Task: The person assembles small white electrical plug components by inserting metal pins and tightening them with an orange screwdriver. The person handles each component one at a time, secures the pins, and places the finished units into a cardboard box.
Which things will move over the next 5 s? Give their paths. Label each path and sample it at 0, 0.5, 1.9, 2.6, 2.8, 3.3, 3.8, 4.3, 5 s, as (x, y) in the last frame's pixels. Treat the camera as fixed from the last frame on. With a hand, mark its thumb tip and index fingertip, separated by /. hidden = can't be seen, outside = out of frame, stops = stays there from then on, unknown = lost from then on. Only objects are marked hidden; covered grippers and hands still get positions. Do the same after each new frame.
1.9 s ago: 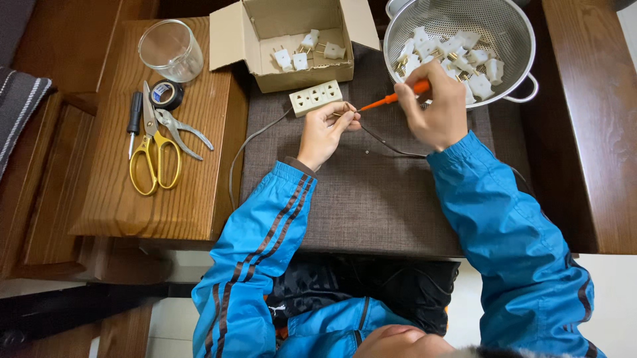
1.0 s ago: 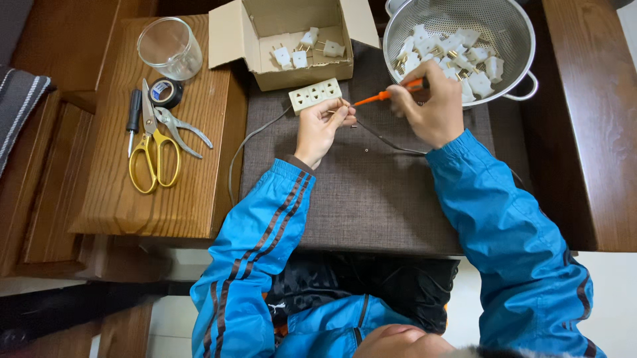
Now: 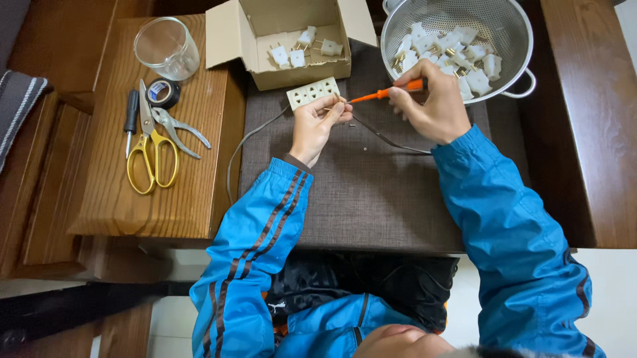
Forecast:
grey cord with brass pins: (363, 123) (364, 121) (357, 113) (363, 103) (362, 102) (361, 107) (366, 105) (359, 113) (359, 112)
white plug casing half: hidden hidden (345, 116) (345, 116) (343, 111) (355, 113) (357, 114) (353, 102) (352, 107)
left hand: (345, 104)/(348, 105) (345, 103)/(347, 100) (341, 99)/(341, 87) (320, 99)/(324, 96) (338, 115)/(335, 106) (347, 115)/(343, 112) (355, 125)/(349, 108) (349, 102)/(347, 90) (354, 107)/(350, 87)
right hand: (391, 88)/(400, 87) (395, 80)/(404, 85) (364, 117)/(360, 112) (369, 109)/(367, 104) (367, 108)/(368, 104) (367, 108)/(367, 107) (368, 109)/(370, 105) (364, 112)/(364, 114) (363, 115)/(364, 110)

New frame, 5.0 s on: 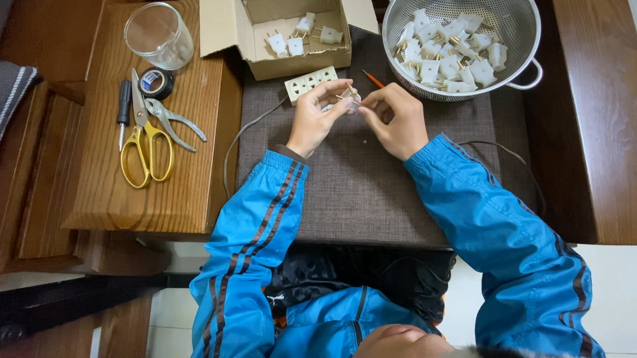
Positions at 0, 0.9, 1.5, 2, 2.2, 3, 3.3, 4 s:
grey cord with brass pins: (358, 103) (365, 97) (361, 100) (365, 111) (368, 118) (340, 90) (352, 109) (348, 109)
white plug casing half: (351, 98) (351, 95) (354, 98) (357, 93) (359, 98) (348, 107) (364, 100) (349, 128)
left hand: (353, 98)/(349, 77) (354, 98)/(347, 73) (357, 105)/(349, 76) (355, 94)/(356, 82) (352, 94)/(356, 81) (346, 91)/(345, 84) (329, 86)/(335, 78) (337, 88)/(325, 71)
right hand: (362, 106)/(364, 101) (370, 99)/(370, 96) (366, 102)/(367, 100) (358, 107)/(361, 100) (367, 96)/(361, 103) (348, 113)/(351, 102) (365, 105)/(368, 95) (350, 130)/(351, 125)

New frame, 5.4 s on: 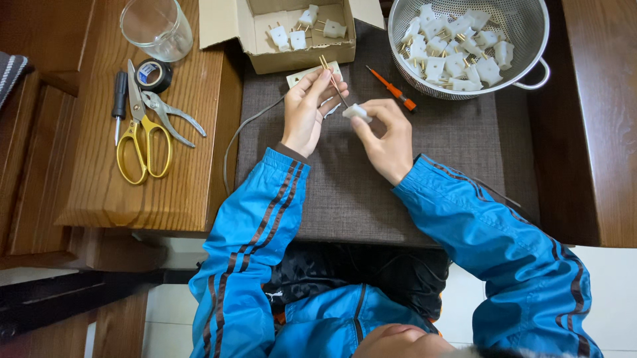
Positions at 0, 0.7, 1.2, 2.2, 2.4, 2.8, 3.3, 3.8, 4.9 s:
grey cord with brass pins: (342, 98) (335, 82) (334, 84) (477, 162) (477, 161) (478, 160) (356, 126) (356, 125) (362, 120)
white plug casing half: (356, 112) (343, 96) (343, 98) (342, 102) (342, 101) (342, 102) (347, 99) (346, 103) (355, 100)
left hand: (329, 72)/(334, 69) (336, 79)/(340, 76) (342, 83)/(340, 74) (346, 86)/(345, 80) (345, 86)/(345, 78) (344, 83)/(345, 77) (347, 85)/(346, 76) (350, 87)/(349, 80) (351, 91)/(354, 83)
right hand: (354, 117)/(357, 110) (342, 102)/(345, 95) (344, 103)/(345, 96) (342, 107)/(345, 100) (344, 107)/(346, 100) (343, 107)/(346, 100) (347, 101)/(349, 94) (349, 102)/(348, 92) (361, 97)/(359, 91)

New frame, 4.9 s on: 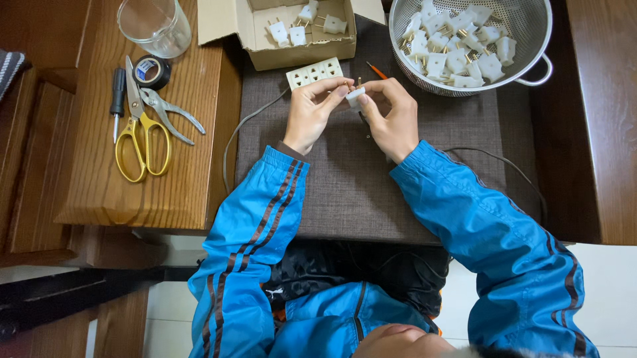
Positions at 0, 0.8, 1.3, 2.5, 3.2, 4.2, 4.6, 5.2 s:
grey cord with brass pins: (362, 117) (366, 116) (367, 118) (372, 117) (373, 118) (371, 119) (352, 103) (351, 108)
white plug casing half: (355, 96) (358, 90) (358, 88) (357, 91) (360, 89) (356, 89) (341, 80) (334, 75)
left hand: (351, 87)/(354, 80) (356, 95)/(355, 79) (353, 93)/(354, 73) (366, 96)/(359, 78) (364, 97)/(358, 80) (359, 87)/(352, 70) (342, 78)/(335, 68) (331, 75)/(328, 62)
right hand: (362, 94)/(360, 88) (365, 91)/(364, 84) (360, 91)/(362, 82) (366, 88)/(365, 81) (366, 87)/(367, 84) (372, 84)/(363, 76) (359, 113)/(356, 106) (358, 96)/(357, 105)

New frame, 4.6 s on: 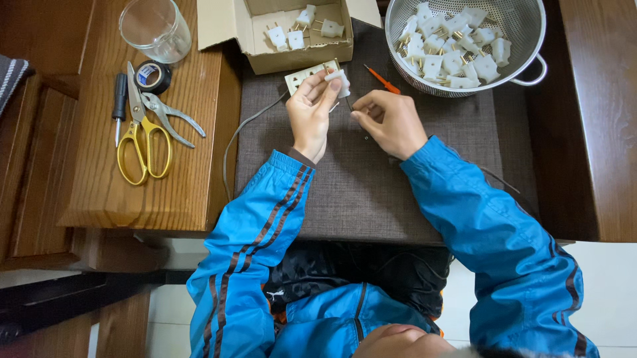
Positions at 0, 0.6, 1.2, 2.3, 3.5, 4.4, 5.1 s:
white plug casing half: (333, 107) (333, 107) hidden (350, 109) (355, 118) (356, 83) (350, 78)
left hand: (340, 81)/(333, 70) (329, 77)/(326, 65) (351, 92)/(343, 75) (340, 82)/(333, 68) (343, 85)/(335, 72) (348, 88)/(341, 73) (353, 89)/(345, 74)
right hand: (356, 115)/(354, 108) (355, 98)/(354, 107) (333, 103)/(337, 92) (352, 109)/(352, 103) (360, 120)/(352, 109) (357, 88)/(352, 74) (357, 83)/(355, 69)

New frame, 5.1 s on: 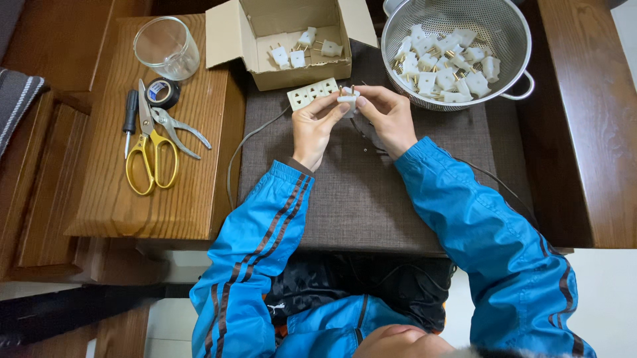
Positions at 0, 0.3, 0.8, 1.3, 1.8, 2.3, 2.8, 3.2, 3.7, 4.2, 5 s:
grey cord with brass pins: (357, 127) (358, 128) (357, 128) (358, 128) (358, 128) (361, 129) (365, 132) (366, 130) (369, 125) (369, 132) (495, 183)
right hand: (356, 98)/(354, 85) (356, 98)/(354, 86) (356, 98)/(354, 87) (356, 99)/(355, 87) (355, 98)/(354, 87) (355, 100)/(353, 89) (356, 101)/(354, 89) (358, 101)/(355, 91) (361, 102)/(357, 94) (362, 103)/(356, 90) (359, 112)/(355, 95)

